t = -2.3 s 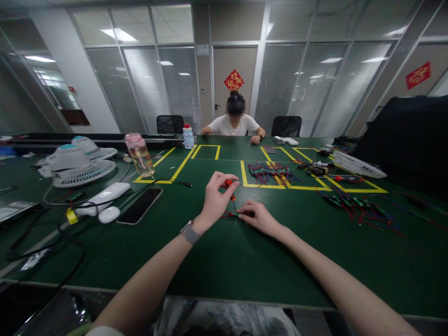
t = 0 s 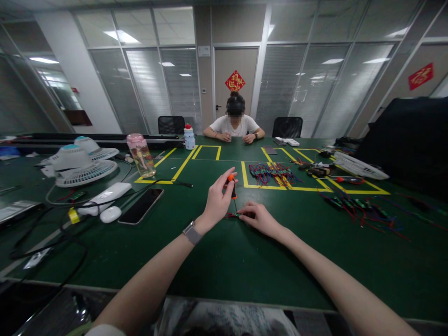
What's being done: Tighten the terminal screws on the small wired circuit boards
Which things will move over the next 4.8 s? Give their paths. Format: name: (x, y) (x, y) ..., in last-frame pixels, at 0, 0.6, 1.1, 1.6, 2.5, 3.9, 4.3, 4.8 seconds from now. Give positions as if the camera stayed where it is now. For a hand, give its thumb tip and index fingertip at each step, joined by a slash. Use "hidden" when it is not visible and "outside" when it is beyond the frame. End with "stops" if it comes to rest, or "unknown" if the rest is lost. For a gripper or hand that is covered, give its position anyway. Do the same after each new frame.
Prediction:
left hand: (234, 182)/(236, 169) (234, 182)/(238, 172) (237, 183)/(237, 174) (237, 184)/(238, 175) (239, 185)/(239, 180) (237, 185)/(238, 177) (232, 182)/(232, 169) (235, 184)/(238, 171)

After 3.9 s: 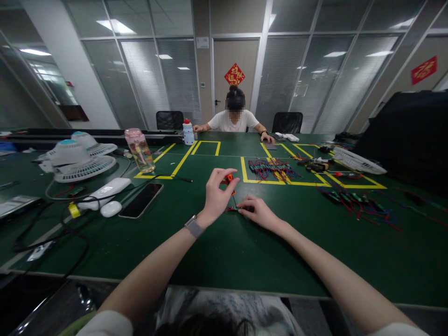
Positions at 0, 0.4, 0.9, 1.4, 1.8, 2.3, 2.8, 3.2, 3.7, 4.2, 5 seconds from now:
left hand: (236, 179)/(238, 171) (231, 176)/(232, 163) (234, 179)/(238, 165) (236, 178)/(239, 167) (234, 177)/(238, 166) (236, 180)/(237, 169) (242, 182)/(240, 178) (241, 182)/(243, 177) (233, 176)/(238, 170) stops

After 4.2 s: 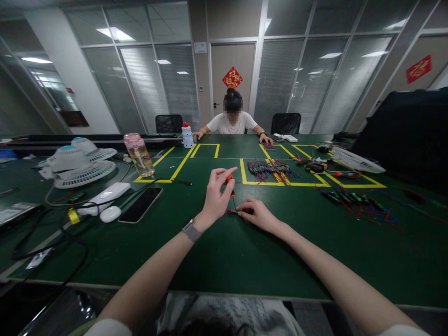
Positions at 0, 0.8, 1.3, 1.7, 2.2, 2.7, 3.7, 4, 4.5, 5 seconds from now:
left hand: (232, 180)/(236, 170) (236, 182)/(237, 171) (233, 181)/(237, 170) (232, 181)/(236, 169) (231, 179)/(232, 166) (234, 181)/(234, 172) (234, 180)/(233, 171) (225, 178)/(229, 164) stops

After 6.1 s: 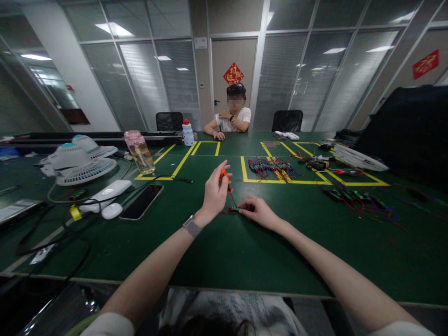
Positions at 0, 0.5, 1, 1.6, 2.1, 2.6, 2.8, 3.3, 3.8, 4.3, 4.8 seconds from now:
left hand: (227, 176)/(229, 161) (235, 179)/(233, 166) (229, 177)/(230, 166) (233, 177)/(236, 167) (228, 175)/(230, 166) (234, 178)/(236, 164) (238, 181)/(238, 168) (231, 178)/(229, 164) (228, 175)/(226, 161) (232, 178)/(235, 163) (235, 179)/(235, 166)
right hand: (240, 211)/(238, 210) (240, 211)/(238, 209) (240, 211)/(238, 210) (240, 211)/(238, 210) (240, 211)/(237, 209) (239, 210)/(236, 208) (238, 211)/(236, 208) (239, 212)/(235, 201) (239, 211)/(237, 208) stops

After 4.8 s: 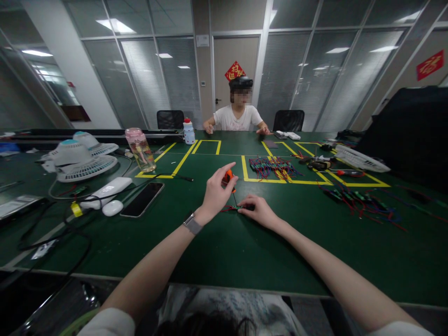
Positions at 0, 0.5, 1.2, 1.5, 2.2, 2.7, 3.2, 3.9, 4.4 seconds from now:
orange and black screwdriver: (233, 189) (235, 190) (227, 185) (224, 184) (220, 178) (217, 198) stops
small circuit board with red wires: (237, 208) (238, 207) (237, 208) (238, 208) (238, 208) (242, 207) (242, 208) (244, 205) (245, 203)
left hand: (236, 178)/(236, 165) (239, 181)/(239, 169) (229, 174)/(225, 165) (225, 172)/(219, 166) (214, 166)/(210, 160) (241, 211)/(236, 205) (238, 210)/(235, 204) (240, 205)/(237, 203) (237, 200)/(236, 201)
right hand: (239, 211)/(237, 208) (239, 210)/(237, 208) (239, 210)/(237, 208) (240, 210)/(237, 206) (241, 201)/(241, 204) (240, 203)/(240, 206) (240, 204)/(237, 205) (242, 211)/(235, 195) (243, 211)/(239, 194)

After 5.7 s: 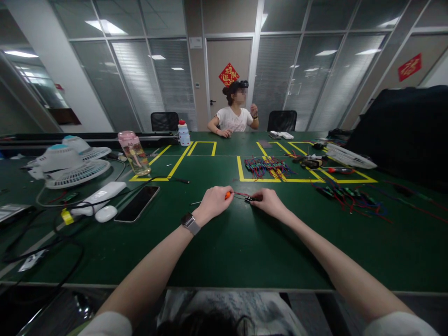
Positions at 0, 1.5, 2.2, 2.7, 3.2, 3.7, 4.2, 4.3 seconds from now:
orange and black screwdriver: (213, 199) (213, 201) (213, 201) (215, 202) (218, 204) (218, 204) (219, 185) (213, 179)
small circuit board with red wires: (249, 199) (329, 189) (329, 188) (326, 191) stops
small circuit board with green terminals: hidden hidden hidden hidden (245, 172) (242, 174) (235, 210) (235, 211)
left hand: (233, 194)/(232, 196) (233, 198)/(233, 199) (234, 197)/(233, 199) (235, 198)/(235, 200) (239, 202)/(237, 204) (239, 202)/(237, 204) (227, 180)/(229, 169) (218, 172)/(220, 160)
right hand: (252, 202)/(250, 200) (323, 190)/(329, 193) (322, 187)/(330, 190) (260, 173)/(259, 175) (244, 172)/(245, 169) (243, 177)/(239, 176) (239, 213)/(234, 210) (238, 213)/(235, 211)

